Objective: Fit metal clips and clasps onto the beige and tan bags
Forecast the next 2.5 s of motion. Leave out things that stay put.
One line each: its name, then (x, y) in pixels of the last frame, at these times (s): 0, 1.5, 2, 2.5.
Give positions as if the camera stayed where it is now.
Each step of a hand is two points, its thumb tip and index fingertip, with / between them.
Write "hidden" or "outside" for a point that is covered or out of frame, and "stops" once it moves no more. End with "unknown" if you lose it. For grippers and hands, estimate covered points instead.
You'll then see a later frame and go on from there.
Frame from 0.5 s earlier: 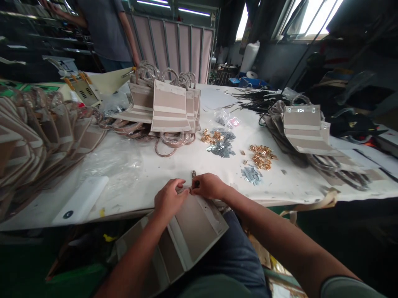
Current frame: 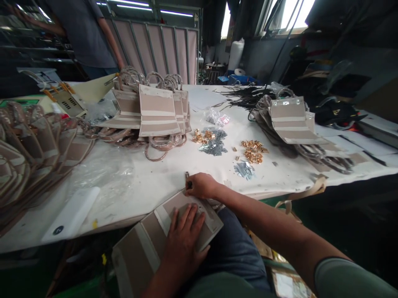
beige and tan striped bag: (167, 240) (170, 225) (169, 235) (168, 244)
left hand: (206, 243)/(204, 213) (197, 234)/(201, 212) unknown

